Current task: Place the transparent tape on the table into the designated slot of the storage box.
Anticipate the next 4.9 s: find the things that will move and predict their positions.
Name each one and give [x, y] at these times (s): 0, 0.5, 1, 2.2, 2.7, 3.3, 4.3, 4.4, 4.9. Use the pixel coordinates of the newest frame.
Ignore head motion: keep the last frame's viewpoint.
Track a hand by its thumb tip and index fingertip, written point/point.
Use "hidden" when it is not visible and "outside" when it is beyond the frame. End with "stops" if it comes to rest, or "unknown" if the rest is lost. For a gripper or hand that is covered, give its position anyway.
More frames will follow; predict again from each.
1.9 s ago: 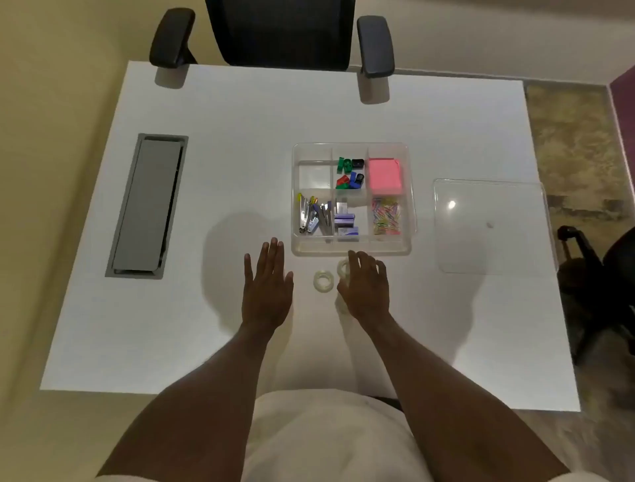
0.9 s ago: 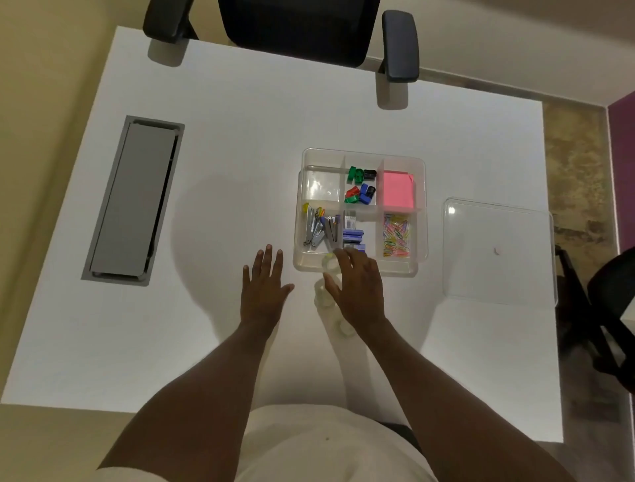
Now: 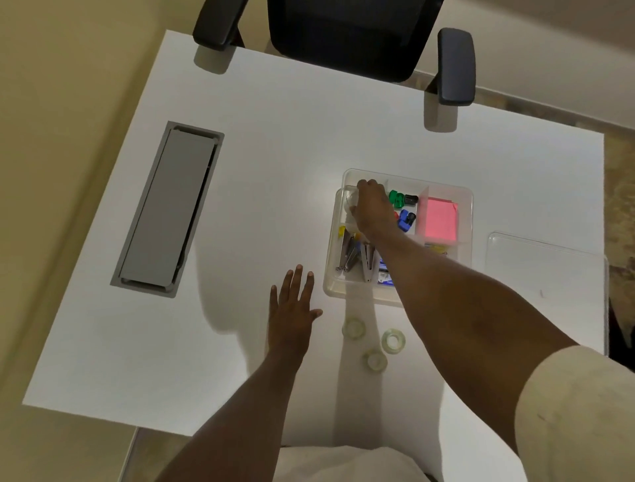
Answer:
transparent tape roll: [354, 329] [354, 329] [354, 329] [354, 274] [371, 201] stops
left hand: [319, 307]/[308, 272] [319, 308]/[307, 271] [321, 309]/[309, 274] [319, 299]/[310, 267] [319, 303]/[308, 272] [319, 302]/[308, 271] [331, 340]/[320, 303] [332, 343]/[321, 306] [322, 340]/[316, 306]
right hand: [359, 205]/[362, 191] [368, 214]/[369, 199] [370, 306]/[375, 297] [345, 285]/[359, 259] [374, 210]/[376, 193] [381, 208]/[378, 195] [402, 362]/[393, 333] [403, 363]/[393, 334] [387, 346]/[396, 319]

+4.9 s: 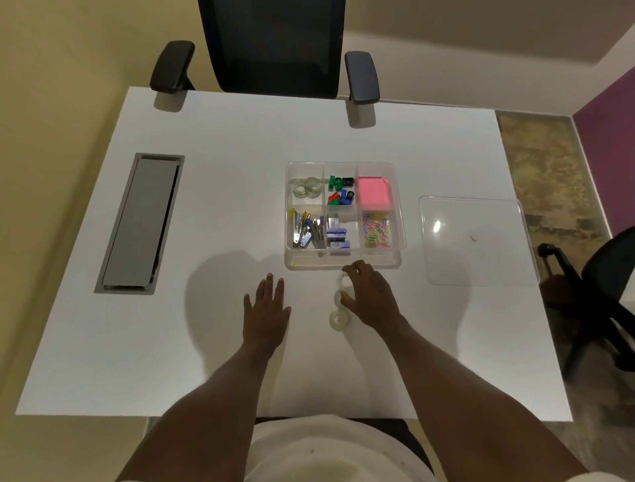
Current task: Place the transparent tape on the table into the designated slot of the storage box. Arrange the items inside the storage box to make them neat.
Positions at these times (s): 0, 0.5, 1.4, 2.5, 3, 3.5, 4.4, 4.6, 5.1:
transparent tape roll: [346, 281] [315, 201] hidden [301, 201] stops
transparent tape roll: [339, 320] [339, 320] [339, 320] [340, 314] [335, 317] [314, 230] [312, 200] [312, 198] [313, 194]
left hand: [288, 305]/[279, 276] [278, 279]/[268, 253] [284, 278]/[270, 252] [286, 284]/[270, 254] [286, 285]/[271, 255] [288, 282]/[272, 254] [285, 280]/[271, 254] [275, 270]/[269, 250] [292, 194]/[287, 181]
right hand: [342, 295]/[346, 271] [311, 212]/[314, 191] [294, 197]/[309, 185] [331, 321]/[336, 293] [331, 325]/[331, 304] [309, 238]/[313, 216] [307, 196]/[316, 184] [313, 192]/[318, 182] [322, 196]/[326, 190]

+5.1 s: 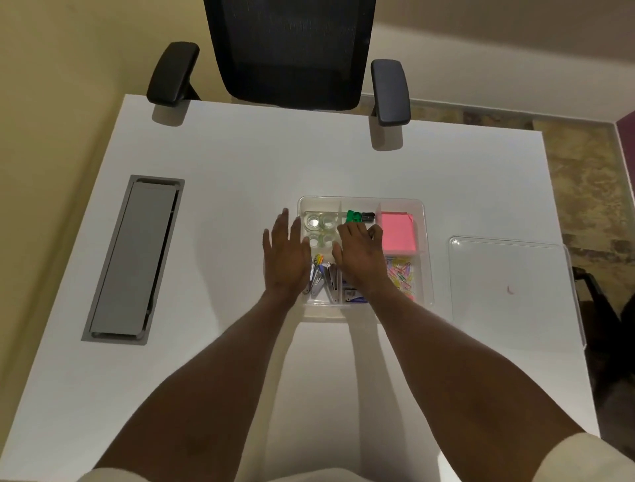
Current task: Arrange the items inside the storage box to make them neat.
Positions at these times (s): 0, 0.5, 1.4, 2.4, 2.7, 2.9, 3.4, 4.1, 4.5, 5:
left hand: [304, 241]/[298, 223] [317, 232]/[310, 224] [319, 230]/[312, 220] [314, 241]/[307, 240] [318, 239]/[314, 241] [317, 237]/[312, 242] [322, 233]/[315, 232] [318, 237]/[314, 220] [318, 264]/[313, 245] [357, 310]/[352, 283]
right hand: [339, 242]/[344, 234] [327, 234]/[331, 223] [317, 246]/[326, 223] [323, 254]/[330, 247] [323, 253]/[328, 243] [325, 258]/[329, 244] [328, 270]/[333, 244] [336, 264]/[340, 240] [345, 277]/[352, 252] [399, 322]/[411, 299]

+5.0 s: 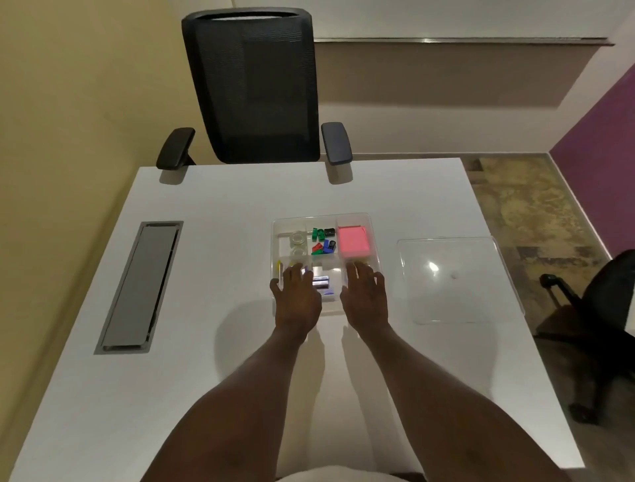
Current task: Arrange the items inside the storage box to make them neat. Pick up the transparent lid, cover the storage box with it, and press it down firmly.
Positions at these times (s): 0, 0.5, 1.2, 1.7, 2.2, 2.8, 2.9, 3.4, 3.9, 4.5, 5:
transparent plastic lid: [456, 278] [456, 278] [456, 278] [454, 277] [451, 247] [349, 227] [338, 222] [322, 207] [330, 230] [328, 253] [324, 253]
left hand: [316, 290]/[311, 270] [399, 298]/[393, 280] [421, 282]/[404, 264] [422, 283]/[402, 274] [403, 251]/[385, 238] [279, 238]/[278, 224] [265, 237]/[268, 226] [251, 215]/[251, 212] [263, 230]/[259, 227] [277, 253]/[271, 251] [272, 256]/[272, 256]
right hand: [350, 296]/[356, 275] [440, 295]/[448, 274] [489, 272]/[504, 257] [492, 271]/[510, 271] [499, 240]/[509, 239] [420, 220]/[415, 216] [409, 218]/[403, 213] [397, 205]/[394, 200] [396, 218]/[408, 216] [385, 243]/[387, 244] [376, 246]/[378, 246]

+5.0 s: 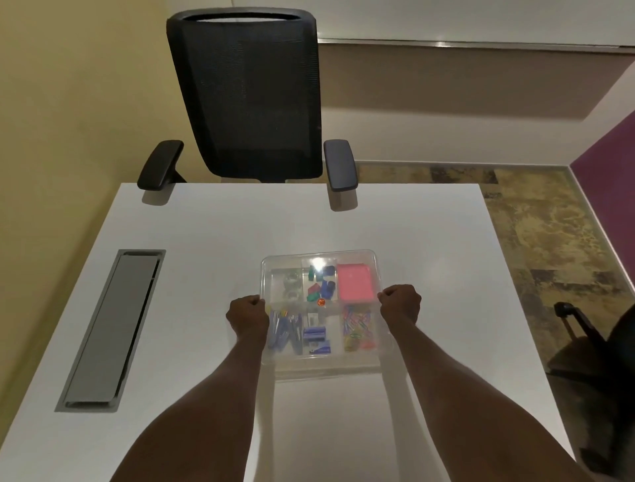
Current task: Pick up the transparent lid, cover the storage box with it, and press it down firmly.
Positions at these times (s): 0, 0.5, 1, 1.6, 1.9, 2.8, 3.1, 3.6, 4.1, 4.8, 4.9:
left hand: [261, 305]/[261, 308] [261, 303]/[267, 305] [286, 270]/[266, 251] [295, 269]/[274, 249] [340, 274]/[334, 248] [347, 282]/[337, 253] [347, 284]/[339, 254] [298, 316]/[288, 292] [297, 317]/[287, 292] [310, 355]/[304, 323] [312, 359]/[307, 326]
right hand: [382, 297]/[384, 296] [382, 297]/[386, 296] [352, 266]/[366, 242] [352, 272]/[364, 246] [352, 273]/[364, 248] [362, 300]/[369, 276] [357, 321]/[370, 297] [360, 320]/[372, 297] [360, 314]/[371, 298] [312, 364]/[321, 331] [313, 365]/[322, 333]

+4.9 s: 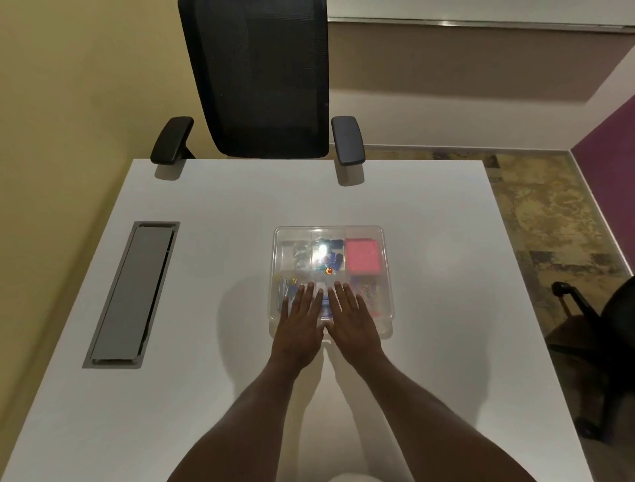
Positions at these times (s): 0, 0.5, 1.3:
transparent plastic lid: [329, 271] [329, 270] [334, 232]
clear compartment storage box with stationery: [330, 278] [330, 277] [333, 242]
left hand: [325, 317]/[319, 287] [321, 318]/[321, 286] [321, 273]/[325, 246]
right hand: [326, 322]/[333, 293] [336, 345]/[335, 309] [337, 285]/[337, 256]

